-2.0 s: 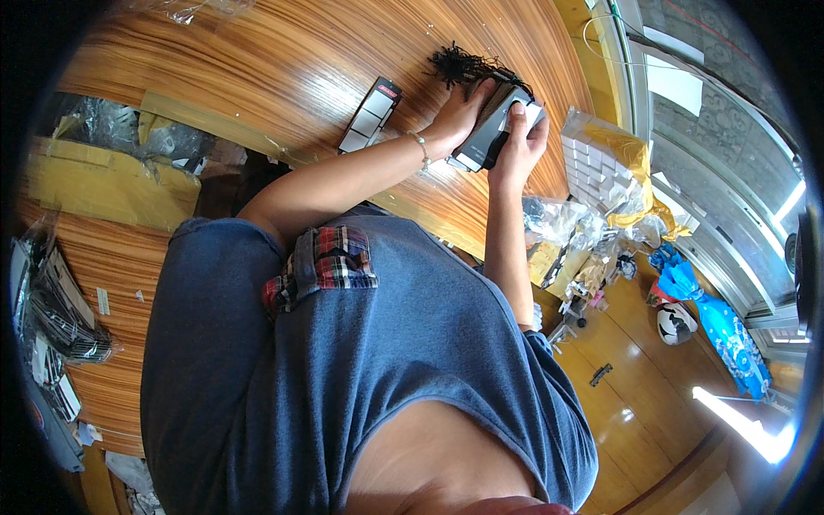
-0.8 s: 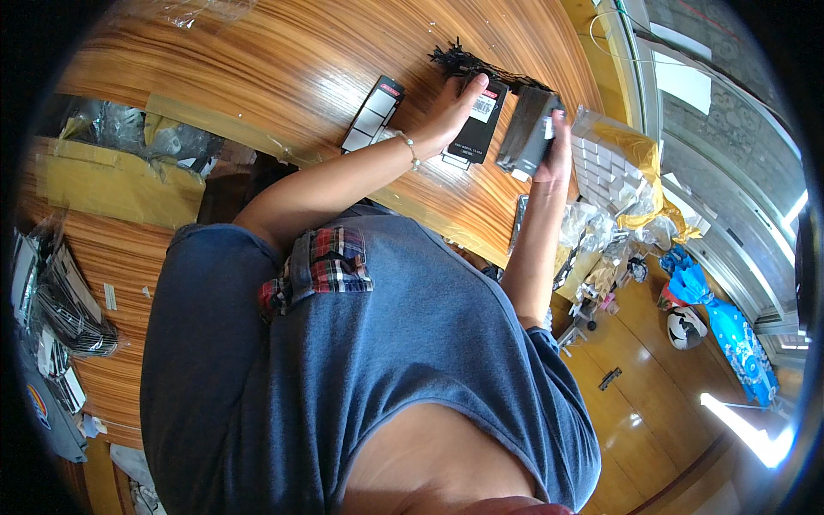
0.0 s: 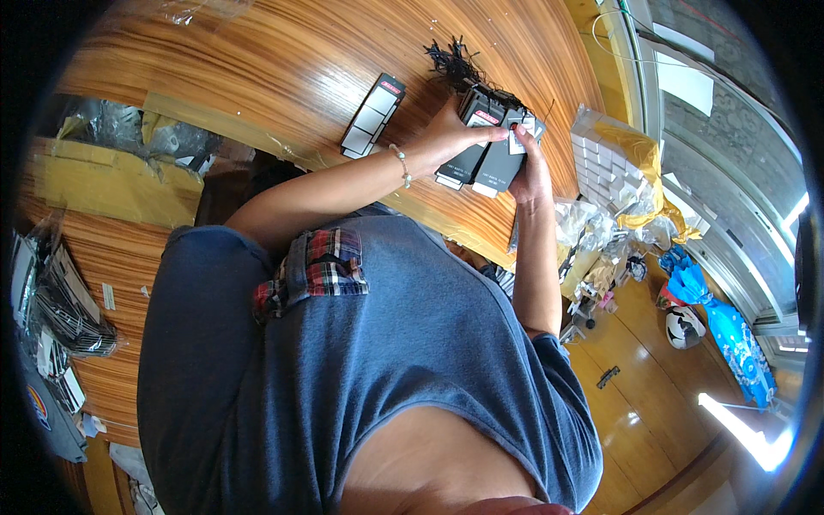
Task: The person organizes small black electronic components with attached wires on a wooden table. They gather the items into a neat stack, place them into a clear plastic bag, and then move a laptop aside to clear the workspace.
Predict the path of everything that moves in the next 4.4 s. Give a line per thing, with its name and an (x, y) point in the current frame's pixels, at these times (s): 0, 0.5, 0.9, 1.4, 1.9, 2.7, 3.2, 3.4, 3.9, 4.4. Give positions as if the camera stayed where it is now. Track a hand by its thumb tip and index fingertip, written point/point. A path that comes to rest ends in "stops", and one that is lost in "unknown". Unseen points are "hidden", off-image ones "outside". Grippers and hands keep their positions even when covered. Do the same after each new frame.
bundle of black hang tags with strings: (470, 135) (440, 144) (431, 154) (431, 163) (442, 171) (475, 193) (508, 242) (523, 247) (552, 243) (507, 239)
second stack of black hang tags with strings: (506, 154) (488, 166) (477, 171) (478, 170) (485, 168) stops
left hand: (507, 136)/(492, 108) (470, 136)/(453, 120) (462, 147)/(447, 131) (462, 155)/(446, 139) (473, 170)/(457, 140) (437, 124)/(462, 158) (447, 103)/(457, 112) (440, 99)/(448, 106) (468, 199)/(482, 241) (474, 105)/(486, 128)
right hand: (520, 127)/(504, 121) (498, 147)/(491, 138) (473, 162)/(489, 144) (480, 166)/(507, 143) (476, 161)/(457, 142) (504, 167)/(460, 162) (531, 204)/(483, 221) (549, 210)/(502, 225) (585, 203)/(525, 217) (539, 220)/(503, 224)

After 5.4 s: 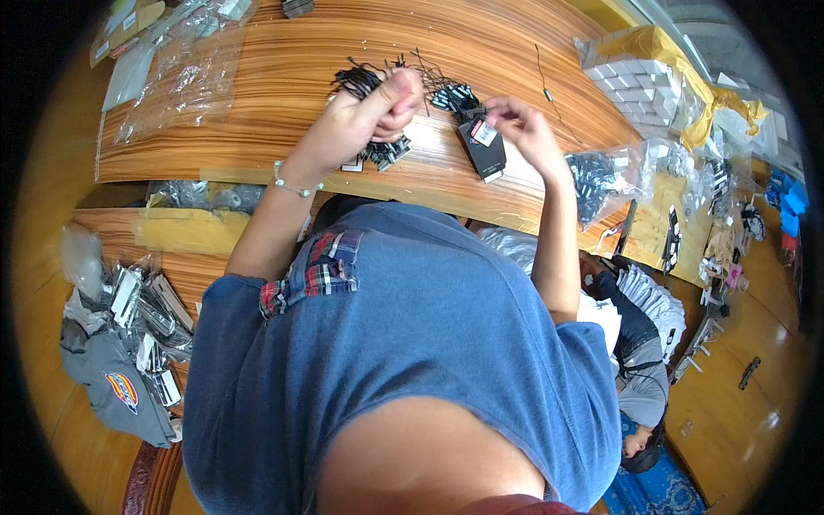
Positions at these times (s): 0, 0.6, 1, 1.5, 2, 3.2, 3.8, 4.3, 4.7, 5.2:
bundle of black hang tags with strings: (384, 144) (384, 166) (383, 167) (382, 166) (372, 162) (337, 124) (327, 99) (332, 68) (372, 48) (408, 97)
second stack of black hang tags with strings: (483, 144) (485, 143) (484, 143) (483, 144) (529, 98) (513, 88) (438, 84) (429, 54) hidden hidden
left hand: (407, 70)/(396, 113) (400, 87)/(395, 127) (403, 86)/(400, 127) (394, 81)/(394, 120) (381, 70)/(387, 107) (319, 22)/(341, 51) outside unknown
right hand: (484, 130)/(485, 109) (469, 142)/(489, 111) (465, 141)/(491, 116) (465, 145)/(487, 111) (510, 83)/(506, 88) (543, 114)/(507, 68) (457, 129)/(412, 49) (461, 87)/outside outside (392, 54)/(386, 33)

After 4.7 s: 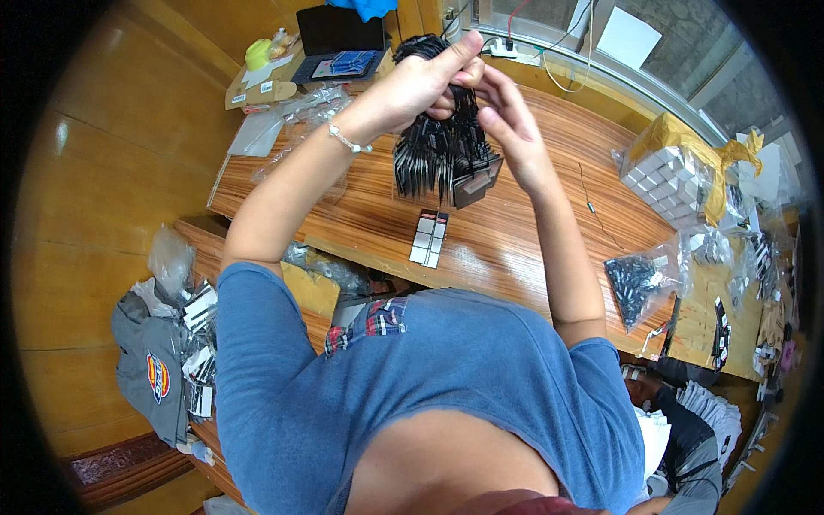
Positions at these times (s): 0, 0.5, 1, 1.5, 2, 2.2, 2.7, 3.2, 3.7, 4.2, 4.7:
bundle of black hang tags with strings: (442, 157) (469, 198) (481, 216) (499, 246) (507, 224) (507, 230) (500, 226) (487, 226) (444, 218) (325, 250) (283, 246)
left hand: (471, 34)/(447, 85) (488, 89)/(482, 134) (479, 90)/(473, 128) (511, 153)/(501, 182) (514, 130)/(512, 148) (484, 133)/(503, 145) (494, 182)/(500, 204) (493, 160)/(505, 174) (468, 161)/(477, 182) (297, 220)/(319, 221) (271, 233)/(290, 241)
right hand: (474, 111)/(471, 67) (460, 167)/(457, 153) (470, 154)/(468, 165) (503, 200)/(497, 209) (518, 178)/(517, 196) (517, 183)/(518, 199) (496, 188)/(498, 205) (485, 191)/(482, 205) (446, 192)/(448, 196) (381, 160)/(375, 155) (325, 147)/(325, 137)

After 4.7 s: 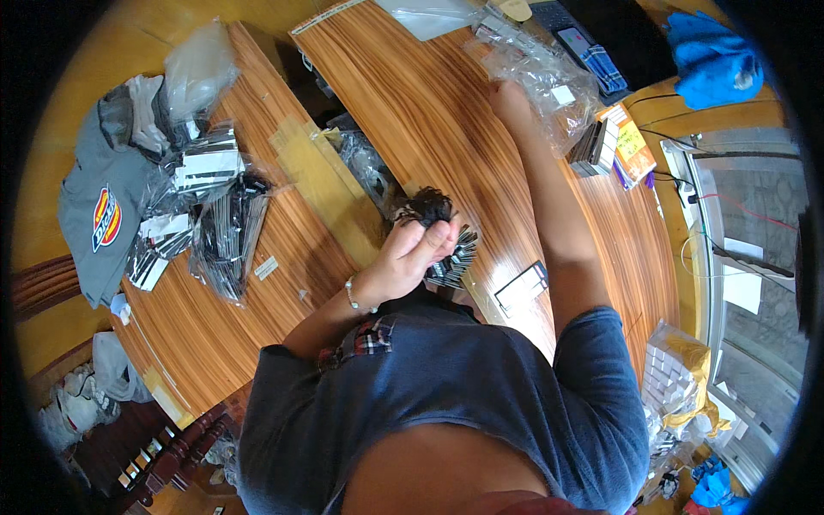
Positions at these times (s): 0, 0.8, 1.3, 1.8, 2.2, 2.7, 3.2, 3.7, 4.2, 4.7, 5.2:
bundle of black hang tags with strings: (445, 251) (527, 259) (569, 347) (578, 362) (581, 352) (591, 363) (597, 371) (589, 353) (576, 363) (546, 342) (568, 336)
thin rubber band: hidden (569, 264) (625, 322) (632, 340) (633, 333) (641, 346) (653, 358) hidden hidden hidden hidden
left hand: (444, 222)/(452, 244) (550, 203)/(546, 224) (621, 302)/(613, 312) (635, 323)/(626, 333) (635, 320)/(626, 330) (648, 331)/(635, 336) (654, 349)/(646, 347) (651, 344)/(639, 345) (660, 343)/(639, 357) (635, 307)/(618, 313) (640, 334)/(633, 324)
right hand: (488, 92)/(493, 79) (573, 263)/(584, 252) (623, 334)/(636, 329) (636, 347)/(646, 350) (633, 345)/(643, 343) (646, 345)/(657, 339) (672, 373)/(674, 361) (658, 365)/(651, 361) (652, 307)/(645, 302) (638, 303)/(630, 300) (653, 343)/(643, 343)

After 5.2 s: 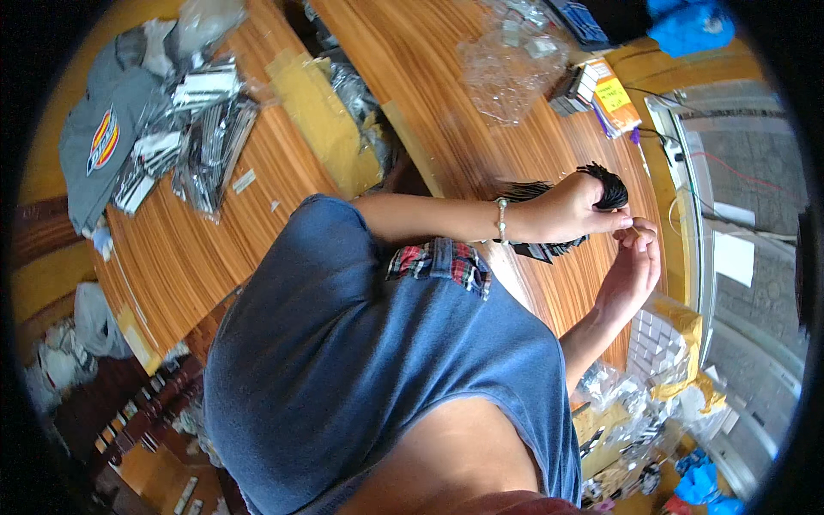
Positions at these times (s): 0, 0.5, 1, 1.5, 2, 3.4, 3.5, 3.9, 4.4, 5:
bundle of black hang tags with strings: (543, 232) (564, 245) (621, 237) (582, 258) (595, 228) (523, 61) (520, 46) (521, 62) (526, 69) (515, 85)
thin rubber band: hidden (647, 247) (672, 224) (636, 237) hidden hidden hidden hidden hidden hidden
left hand: (624, 228)/(615, 221) (638, 212)/(624, 220) (690, 230)/(658, 220) (646, 193)/(636, 213) (641, 164)/(618, 192) (522, 15)/(518, 44) (529, 28)/(518, 60) (539, 74)/(540, 72) (555, 63)/(529, 70) outside
right hand: (640, 237)/(629, 242) (643, 255)/(648, 229) (653, 236)/(665, 223) (619, 244)/(633, 232) (658, 186)/(675, 176) (573, 65)/(568, 61) (530, 86)/(540, 76) (514, 80)/(527, 67) (545, 58)/(530, 60) (537, 63)/(521, 76)

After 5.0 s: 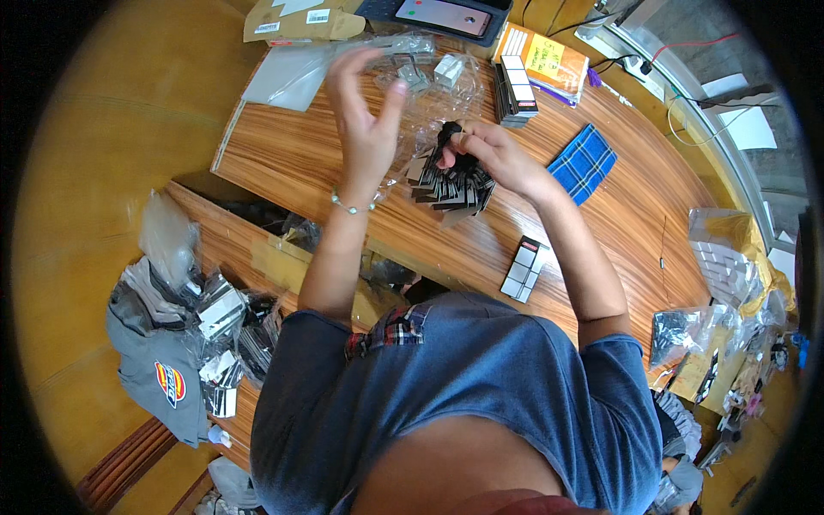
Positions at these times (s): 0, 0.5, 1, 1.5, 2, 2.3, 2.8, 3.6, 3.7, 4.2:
bundle of black hang tags with strings: (453, 180) (449, 193) (448, 190) (453, 189) (580, 240) (656, 327) (663, 321) (645, 298) (646, 298) (647, 335)
thin rubber band: hidden hidden (434, 167) (458, 158) (592, 208) (665, 261) (673, 267) (682, 273) (689, 287) hidden
left hand: (393, 72)/(383, 54) (445, 149)/(450, 144) (427, 179)/(404, 174) (443, 173)/(440, 178) (587, 212)/(565, 208) (661, 219)/(651, 239) (689, 275)/(698, 243) (678, 283)/(679, 275) (679, 285)/(680, 276) (677, 318)/(683, 306)
right hand: (455, 137)/(452, 161) (452, 156)/(448, 176) (475, 148)/(465, 153) (498, 141)/(484, 124) (632, 207)/(618, 191) (690, 304)/(689, 275) (691, 307)/(705, 279) (717, 302)/(720, 295) (697, 307)/(702, 301) (691, 327)/(694, 324)

